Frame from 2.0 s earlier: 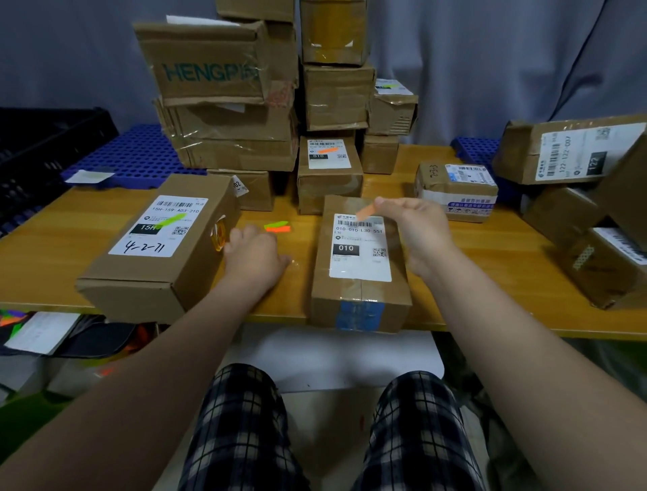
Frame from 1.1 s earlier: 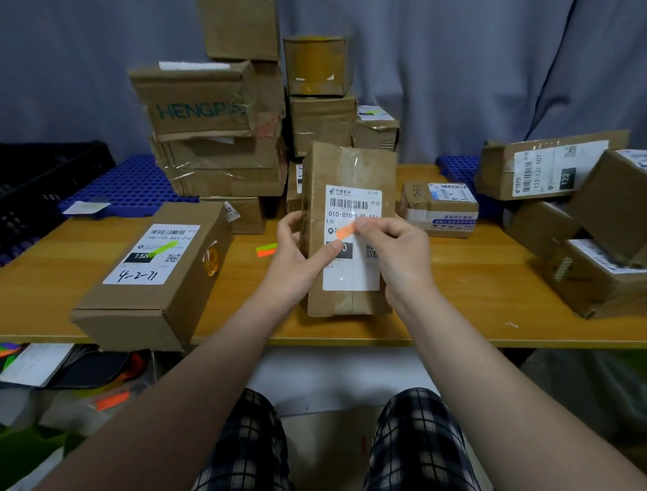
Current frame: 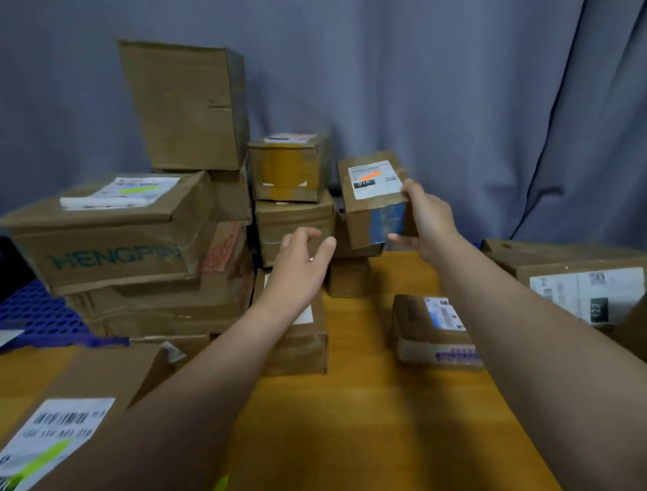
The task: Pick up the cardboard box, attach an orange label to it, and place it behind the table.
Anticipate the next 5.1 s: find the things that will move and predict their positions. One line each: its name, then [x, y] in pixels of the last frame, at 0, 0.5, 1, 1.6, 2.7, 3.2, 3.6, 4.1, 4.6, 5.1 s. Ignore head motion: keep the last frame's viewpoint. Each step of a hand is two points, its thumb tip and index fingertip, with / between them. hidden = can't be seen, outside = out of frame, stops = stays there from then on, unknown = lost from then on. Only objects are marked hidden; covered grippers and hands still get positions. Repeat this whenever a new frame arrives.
cardboard box with blue tape: [376, 197] [356, 200] [362, 208] stops
small cardboard box marked 2-3-3: [437, 330] [437, 330] [437, 330] [375, 396] [307, 440] [296, 477] outside outside stops
orange sticky label: [371, 176] [351, 180] stops
pad of yellow and orange sticky labels: [219, 410] [219, 410] [219, 410] [219, 410] [219, 410] [225, 410] [237, 403] [262, 393] [280, 373] [279, 389]
left hand: [331, 236]/[322, 231] [335, 221]/[327, 220] [362, 251]/[354, 244] [358, 401]/[338, 389] [268, 453]/[267, 412] [226, 412]/[219, 389] [241, 416]/[217, 403] [263, 400]/[278, 387] [278, 364]/[297, 355] [281, 373]/[296, 367]
right hand: [402, 183]/[398, 195] [387, 174]/[386, 195] [416, 216]/[425, 217] [375, 372]/[375, 365] [339, 444]/[357, 426] [325, 429]/[343, 404] [329, 429]/[347, 403] [284, 410]/[285, 380] [291, 368]/[290, 345] [290, 388]/[295, 381]

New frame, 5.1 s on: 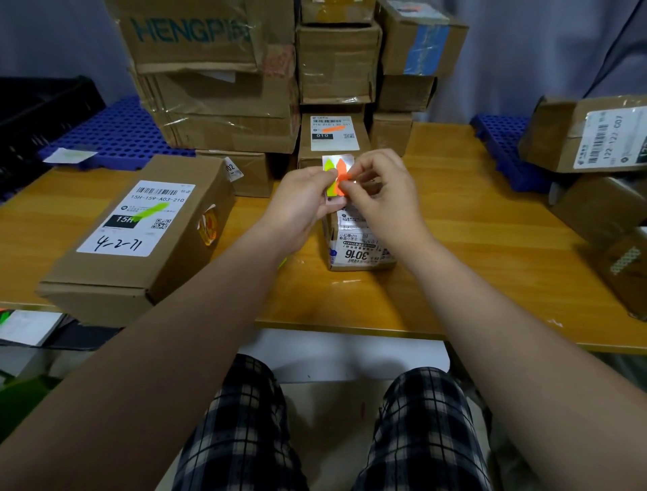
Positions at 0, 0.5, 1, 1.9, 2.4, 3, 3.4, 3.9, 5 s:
orange sticky label: [343, 172] [375, 168] [373, 179] [320, 196] [304, 205] [320, 213] [319, 216] [320, 218] [294, 231]
pad of yellow and orange sticky labels: [336, 178] [298, 200] [292, 244] stops
left hand: [336, 169]/[348, 170] [302, 188]/[298, 199] [337, 166]/[341, 171] [316, 186]/[318, 201] [290, 198]/[296, 205] [301, 228]/[293, 236] [311, 231]/[303, 235] [303, 228]/[299, 238] [287, 221]/[292, 219]
right hand: [343, 183]/[348, 177] [381, 165]/[368, 170] [374, 172]/[372, 177] [324, 186]/[319, 188] [311, 202]/[311, 201] [322, 211]/[323, 212] [324, 213]/[324, 214] [323, 215]/[322, 216] [289, 229]/[289, 234]

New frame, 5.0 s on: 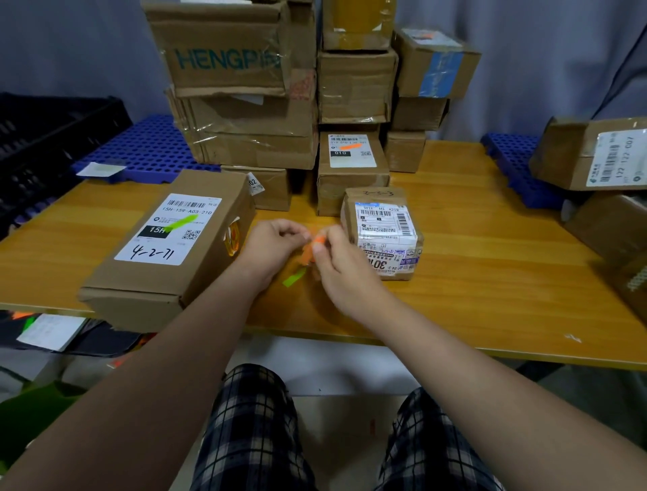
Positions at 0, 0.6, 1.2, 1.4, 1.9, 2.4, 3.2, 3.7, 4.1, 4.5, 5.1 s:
small cardboard box marked 2-3-3: [382, 232] [382, 232] [382, 232] [382, 232] [382, 232] [382, 232] [390, 209] [395, 193] [401, 186] [414, 131] [399, 164]
orange sticky label: [316, 243] [334, 276] [332, 275] [333, 273] [333, 275] [361, 211] [405, 196] [405, 176] [405, 173] [432, 120] [407, 137]
left hand: [308, 234]/[312, 232] [321, 243]/[317, 241] [322, 247]/[319, 254] [322, 248]/[318, 256] [322, 247]/[319, 254] [335, 220]/[332, 223] [382, 224]/[352, 175] [389, 214]/[357, 160] [386, 206]/[361, 155] [401, 142]/[376, 108] [387, 172]/[364, 139]
right hand: [312, 241]/[311, 246] [330, 269]/[333, 272] [329, 271]/[331, 273] [329, 270]/[331, 273] [328, 268]/[333, 272] [362, 210]/[363, 211] [404, 198]/[400, 201] [394, 174]/[409, 176] [422, 161]/[447, 149] [443, 103]/[457, 95] [422, 121]/[425, 143]

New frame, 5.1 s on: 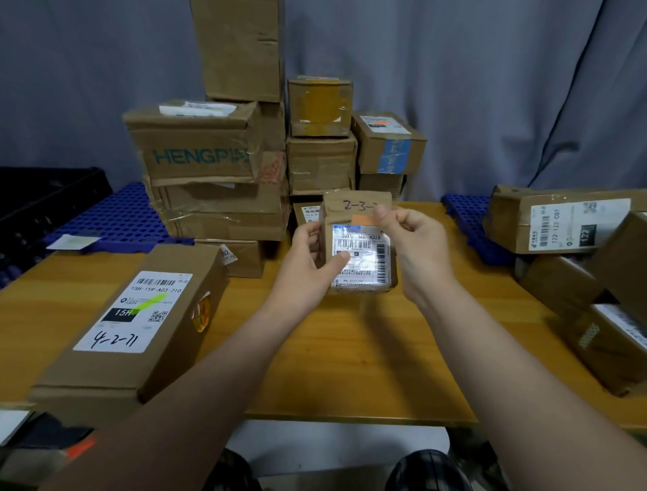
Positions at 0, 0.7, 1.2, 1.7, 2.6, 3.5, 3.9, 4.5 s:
small cardboard box marked 2-3-3: [359, 241] [352, 244] [352, 247] [359, 226] [349, 200] [312, 205] stops
cardboard box labeled 122-122-007: [562, 220] [562, 220] [562, 220] [562, 220] [562, 220] [562, 220] [584, 215] [537, 187]
orange sticky label: [363, 220] [351, 228] [352, 237] [352, 238] [343, 200] [308, 189] stops
left hand: [348, 250]/[326, 219] [343, 258]/[334, 204] [331, 245]/[318, 213] [350, 257]/[327, 213] [328, 197]/[325, 211] [392, 194]/[385, 191] [525, 254]/[507, 184] [481, 226]/[488, 151]
right hand: [374, 207]/[378, 226] [358, 211]/[363, 234] [359, 226]/[366, 240] [354, 224]/[365, 239] [349, 213]/[374, 189] [441, 200]/[450, 184] [564, 213]/[561, 201] [508, 233]/[541, 151]

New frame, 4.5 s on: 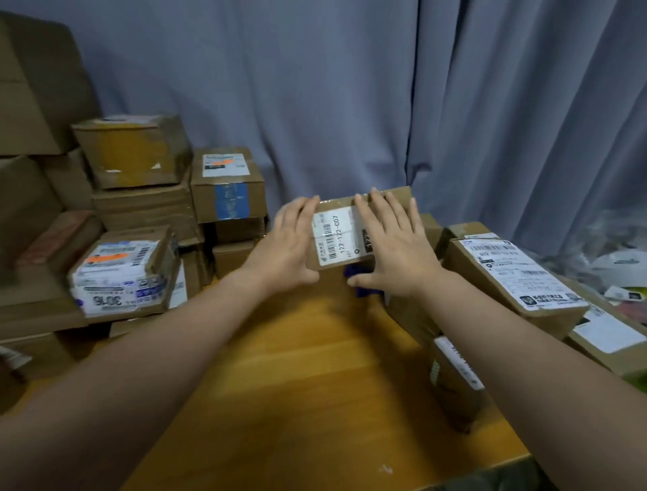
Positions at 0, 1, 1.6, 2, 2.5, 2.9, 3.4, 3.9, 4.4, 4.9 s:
cardboard box labeled 122-122-007: [359, 229] [149, 358] outside outside stops
orange sticky label: hidden hidden hidden hidden hidden hidden hidden [141, 343] [123, 354] [231, 319]
pad of yellow and orange sticky labels: [78, 446] [78, 446] [78, 446] [98, 425] [112, 428] [83, 381] [102, 369] [96, 379] [60, 373] [125, 450]
left hand: [323, 271]/[315, 193] [175, 310]/[162, 269] [47, 413]/[61, 403] [117, 422]/[78, 415] [121, 443]/[99, 406] [109, 370]/[122, 385] [113, 353]/[129, 358] [117, 351]/[123, 365] [81, 346]/[90, 353] [145, 402]/[130, 390]
right hand: [348, 276]/[360, 190] [186, 326]/[267, 264] [162, 357]/[186, 323] [115, 390]/[135, 377] [132, 387]/[147, 372] [104, 385]/[114, 355] [116, 361]/[128, 325] [122, 364]/[131, 346] [122, 354]/[122, 357] [238, 316]/[238, 323]

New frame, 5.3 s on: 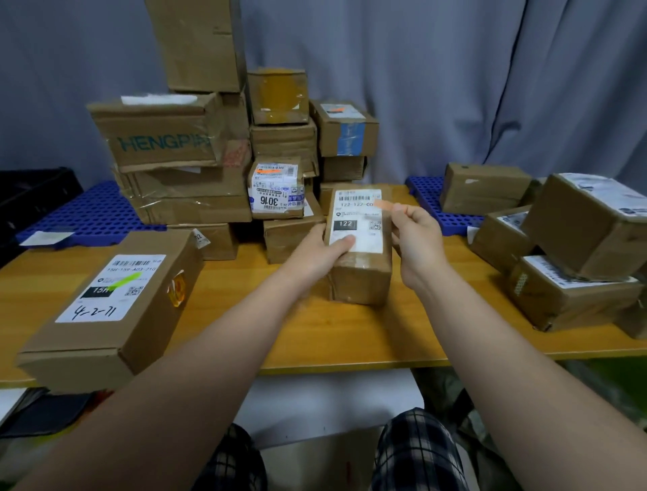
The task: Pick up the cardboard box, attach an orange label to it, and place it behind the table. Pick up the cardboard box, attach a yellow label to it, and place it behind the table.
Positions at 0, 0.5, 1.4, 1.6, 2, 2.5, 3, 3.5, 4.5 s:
cardboard box labeled 122-122-007: [360, 243] [363, 235] [358, 217] [348, 212] [343, 208] [343, 203] stops
cardboard box with large white shipping label: [588, 224] [588, 224] [588, 224] [588, 224] [588, 224] [588, 224] outside [599, 134] [345, 277]
orange sticky label: [381, 203] [368, 227] [350, 197] [341, 190] [335, 185] stops
left hand: [353, 236]/[340, 227] [350, 251]/[336, 217] [358, 234]/[345, 201] [350, 219]/[332, 197] [347, 218]/[325, 197] [435, 193]/[413, 178] [547, 209]/[527, 185] [477, 167]/[425, 147] [307, 243]/[322, 251]
right hand: [394, 208]/[386, 210] [375, 226]/[372, 231] [368, 198]/[366, 197] [358, 205]/[360, 197] [353, 202]/[355, 192] [458, 176]/[464, 157] [585, 218]/[632, 185] [450, 204]/[521, 139] [326, 254]/[344, 234]

